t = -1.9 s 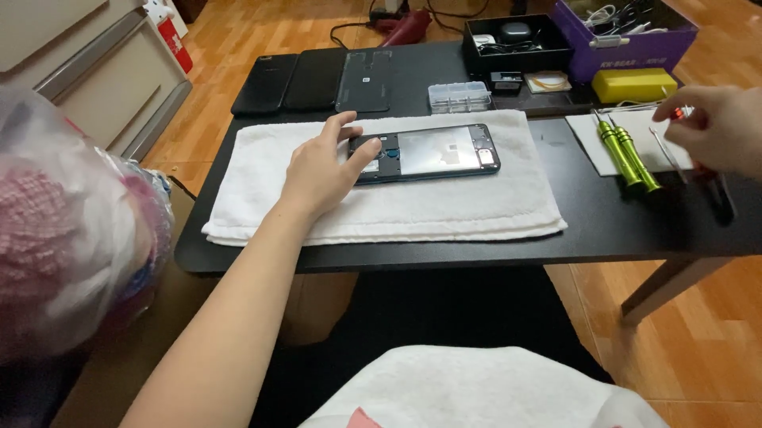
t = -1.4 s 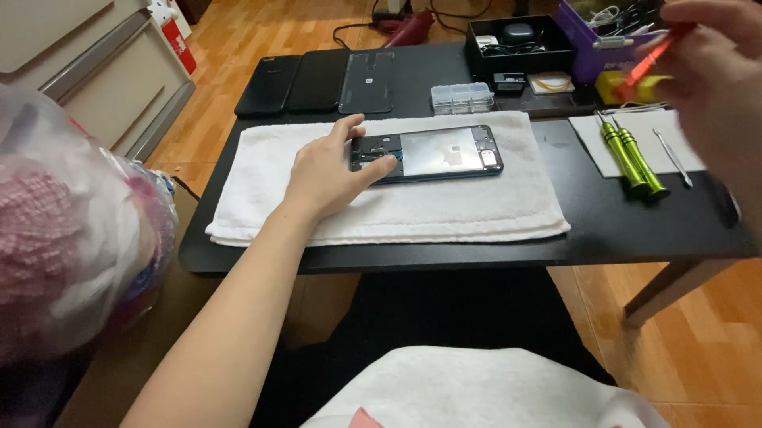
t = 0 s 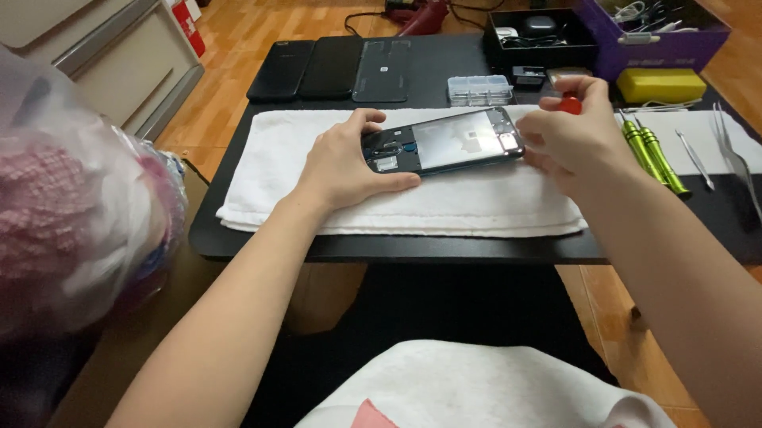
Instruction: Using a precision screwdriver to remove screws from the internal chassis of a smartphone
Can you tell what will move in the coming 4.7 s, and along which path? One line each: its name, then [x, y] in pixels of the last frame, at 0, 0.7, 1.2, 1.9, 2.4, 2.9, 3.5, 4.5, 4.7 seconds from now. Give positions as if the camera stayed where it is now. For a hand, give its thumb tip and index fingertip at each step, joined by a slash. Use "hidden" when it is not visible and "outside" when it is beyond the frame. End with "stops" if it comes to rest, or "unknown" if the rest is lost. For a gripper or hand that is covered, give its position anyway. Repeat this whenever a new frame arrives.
red precision screwdriver: [569, 102] [548, 112] [552, 114] [618, 75] [560, 71] [529, 71] [525, 69] [511, 77] [517, 76]
opened smartphone with exposed chassis: [441, 143] [439, 150] [441, 151] [438, 169] [438, 172] stops
left hand: [417, 181]/[383, 123] [410, 187]/[392, 118] [407, 197]/[398, 123] [400, 202]/[413, 138] [467, 175]/[458, 129] [478, 156]/[474, 142] stops
right hand: [521, 126]/[557, 85] [514, 144]/[533, 100] [518, 132]/[538, 97] [601, 61]/[581, 80] [530, 71]/[533, 93] [505, 76]/[518, 101] [500, 80]/[524, 37] [494, 99]/[518, 20] [495, 97]/[527, 19]

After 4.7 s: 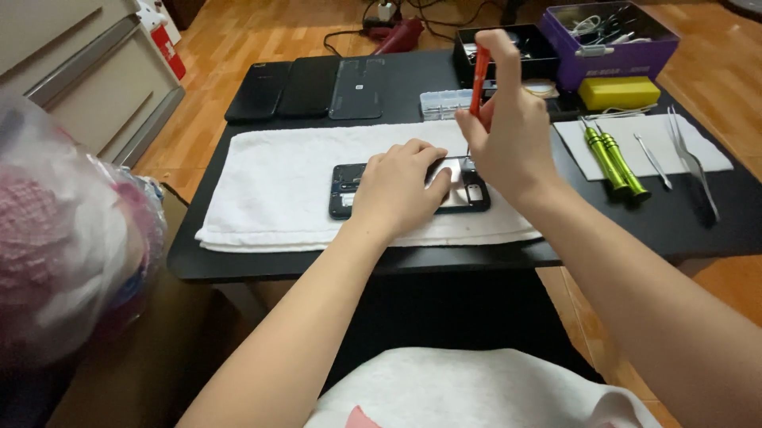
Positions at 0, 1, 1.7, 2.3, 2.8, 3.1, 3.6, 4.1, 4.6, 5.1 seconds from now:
right hand: [460, 112]/[481, 41] [450, 116]/[469, 45] [463, 111]/[476, 37] [464, 122]/[498, 41] [465, 120]/[489, 36] [465, 121]/[483, 37] [467, 121]/[507, 38] [465, 126]/[482, 36] [451, 124]/[481, 37] [462, 116]/[474, 40]

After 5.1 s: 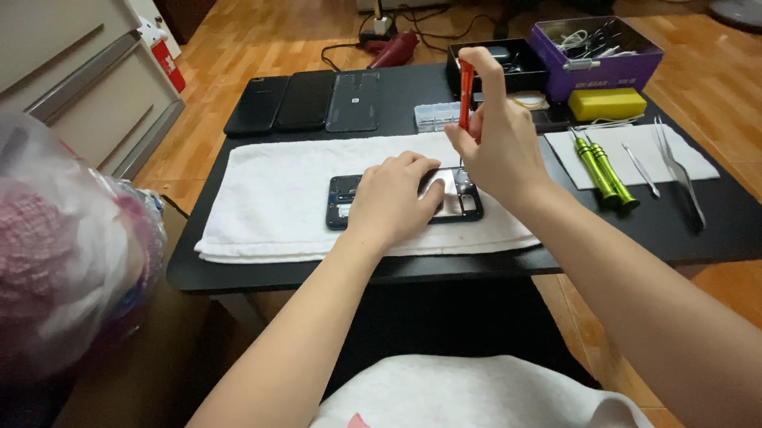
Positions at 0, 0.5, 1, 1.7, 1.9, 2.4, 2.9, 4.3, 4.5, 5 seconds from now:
left hand: [443, 182]/[439, 167] [442, 180]/[440, 164] [278, 75]/[288, 35] [397, 165]/[396, 136] [398, 181]/[395, 171] stops
right hand: [454, 128]/[464, 57] [456, 133]/[468, 55] [459, 132]/[470, 53] [455, 133]/[465, 58] [452, 133]/[472, 56] [454, 134]/[462, 56] [445, 136]/[467, 57] [454, 135]/[465, 49] [456, 132]/[469, 48] [460, 117]/[483, 50]

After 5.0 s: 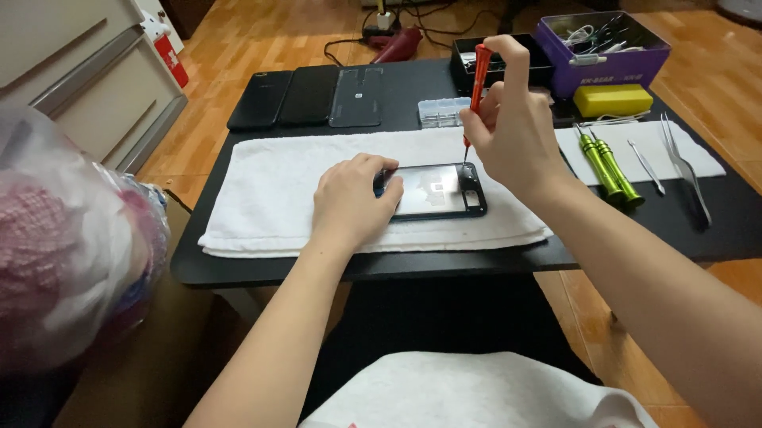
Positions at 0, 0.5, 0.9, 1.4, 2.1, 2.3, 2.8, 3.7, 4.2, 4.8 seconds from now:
right hand: [463, 112]/[486, 45] [452, 131]/[475, 50] [460, 125]/[476, 44] [449, 132]/[474, 50] [459, 131]/[478, 42] [463, 129]/[479, 42] [454, 130]/[480, 45] [459, 127]/[482, 44] [461, 119]/[490, 45] [446, 134]/[464, 45]

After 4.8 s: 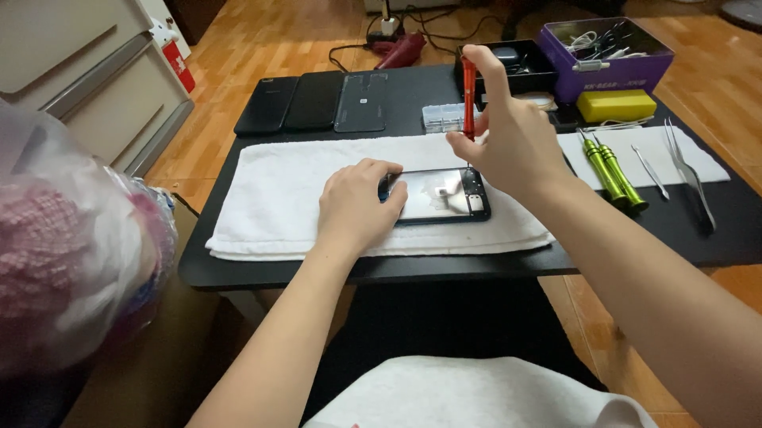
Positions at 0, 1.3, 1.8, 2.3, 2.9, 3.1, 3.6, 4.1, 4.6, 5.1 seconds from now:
red precision screwdriver: [469, 108] [478, 105] [481, 104] [478, 105] [477, 105] [481, 105] [483, 104] stops
left hand: [402, 182]/[401, 172] [401, 182]/[401, 172] [401, 183]/[401, 172] [402, 182]/[401, 172] [403, 183]/[404, 173] [407, 184]/[426, 165] [427, 187]/[444, 179] stops
right hand: [451, 140]/[470, 53] [464, 134]/[480, 54] [470, 134]/[486, 46] [461, 133]/[481, 50] [464, 136]/[479, 50] [462, 131]/[488, 53] [479, 129]/[488, 51] [474, 132]/[490, 49] [475, 130]/[493, 49] [475, 129]/[498, 50]

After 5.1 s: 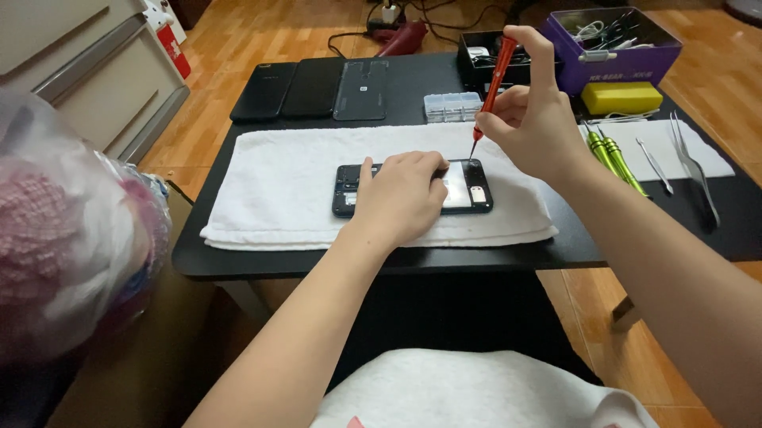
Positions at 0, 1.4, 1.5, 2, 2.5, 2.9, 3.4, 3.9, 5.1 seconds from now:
right hand: [479, 118]/[505, 35] [469, 120]/[501, 35] [469, 119]/[499, 34] [458, 123]/[489, 41] [469, 121]/[486, 39] [473, 119]/[493, 33] [465, 125]/[486, 34] [479, 123]/[494, 38] [460, 125]/[494, 36]

